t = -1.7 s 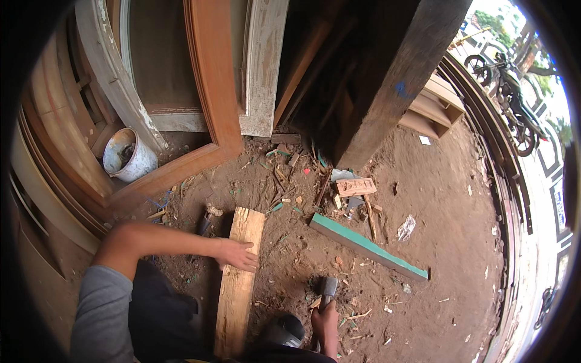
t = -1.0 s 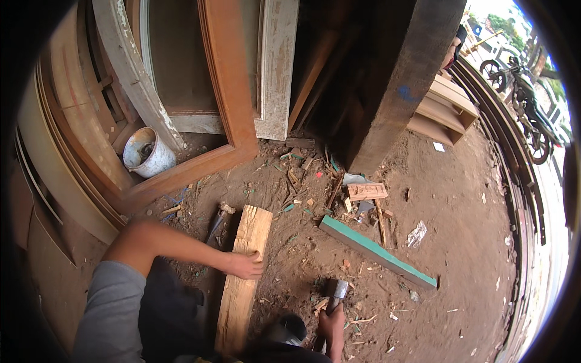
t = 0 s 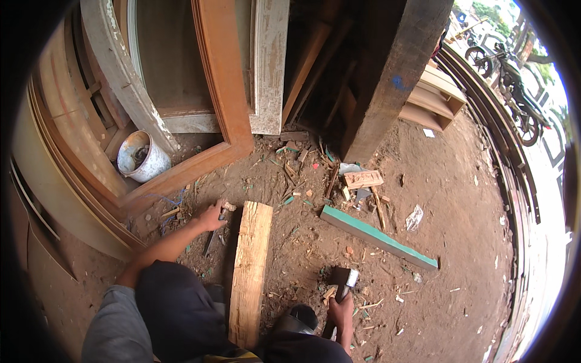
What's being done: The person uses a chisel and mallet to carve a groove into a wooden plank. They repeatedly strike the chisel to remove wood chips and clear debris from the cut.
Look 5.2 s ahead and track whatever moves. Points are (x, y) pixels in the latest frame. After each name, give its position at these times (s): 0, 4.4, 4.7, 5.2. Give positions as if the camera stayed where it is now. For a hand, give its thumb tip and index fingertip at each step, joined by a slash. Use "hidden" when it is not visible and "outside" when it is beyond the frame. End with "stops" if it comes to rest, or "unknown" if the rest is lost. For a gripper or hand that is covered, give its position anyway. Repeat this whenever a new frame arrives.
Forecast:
chisel with frayed wooden handle: (217, 225) (241, 230) stops
square-headed mallet: (346, 281) (335, 291) stops
right hand: (334, 298)/(339, 295) (308, 315)/(329, 314) stops

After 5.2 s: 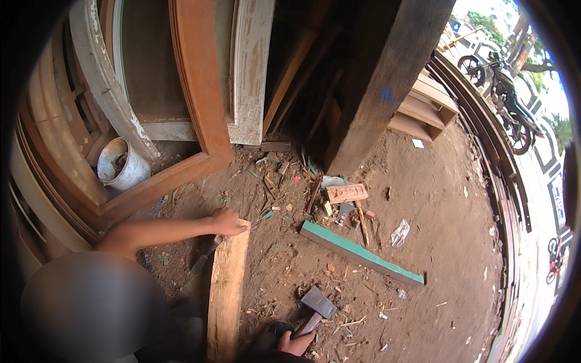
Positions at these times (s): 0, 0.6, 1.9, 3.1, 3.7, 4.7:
chisel with frayed wooden handle: (206, 255) (206, 255) (206, 260) (217, 269) (227, 271) (224, 270)
left hand: (245, 230)/(228, 224) (247, 250)/(234, 233) (203, 273)/(199, 265) (202, 278)/(194, 269) (217, 263)/(217, 260) (201, 271)/(201, 271)

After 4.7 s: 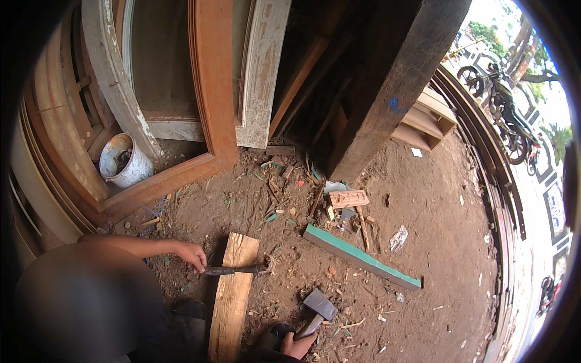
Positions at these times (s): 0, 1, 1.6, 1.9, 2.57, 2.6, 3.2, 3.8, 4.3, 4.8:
left hand: (202, 272)/(202, 272) (208, 276)/(211, 266) (209, 274)/(214, 265) (209, 273)/(215, 264) (210, 277)/(211, 267) (210, 277)/(211, 267) (209, 274)/(213, 265) (210, 276)/(213, 264) (211, 281)/(209, 270) (210, 271)/(211, 259)

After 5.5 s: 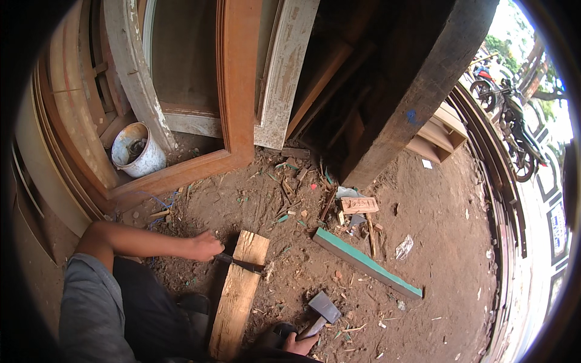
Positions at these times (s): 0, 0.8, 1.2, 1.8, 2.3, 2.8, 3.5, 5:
chisel with frayed wooden handle: (242, 263) (251, 267) (249, 255) (249, 267) (251, 262) (249, 262) (263, 262) (250, 264)
left hand: (209, 258)/(217, 250) (239, 273)/(244, 262) (242, 266)/(239, 252) (237, 268)/(241, 260) (242, 268)/(241, 258) (238, 267)/(238, 257) (243, 268)/(246, 257) (231, 265)/(235, 257)

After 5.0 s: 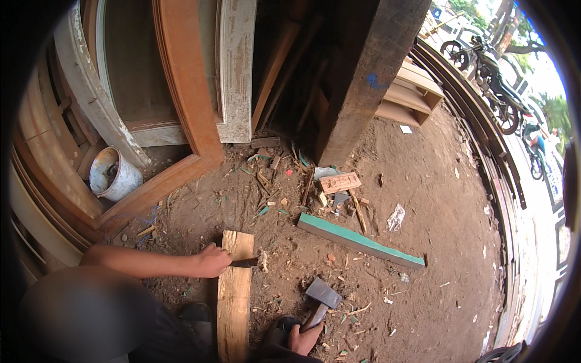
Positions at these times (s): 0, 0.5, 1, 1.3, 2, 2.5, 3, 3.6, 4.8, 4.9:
left hand: (221, 267)/(224, 259) (220, 268)/(221, 261) (219, 267)/(220, 262) (220, 267)/(220, 262) (221, 270)/(221, 264) (221, 272)/(221, 263) (222, 269)/(220, 261) (222, 269)/(224, 260) (221, 274)/(210, 273) (221, 273)/(210, 273)

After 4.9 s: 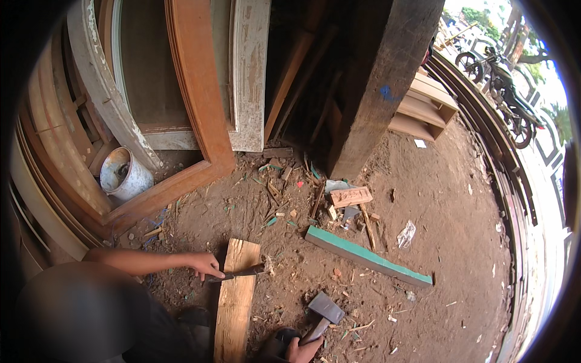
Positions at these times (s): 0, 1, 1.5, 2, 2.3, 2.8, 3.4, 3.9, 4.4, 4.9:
left hand: (225, 278)/(213, 276) (230, 275)/(209, 278) (235, 272)/(209, 267) (233, 273)/(208, 264) (230, 274)/(207, 264) (229, 273)/(206, 262) (230, 272)/(209, 263) (228, 271)/(210, 264) stops

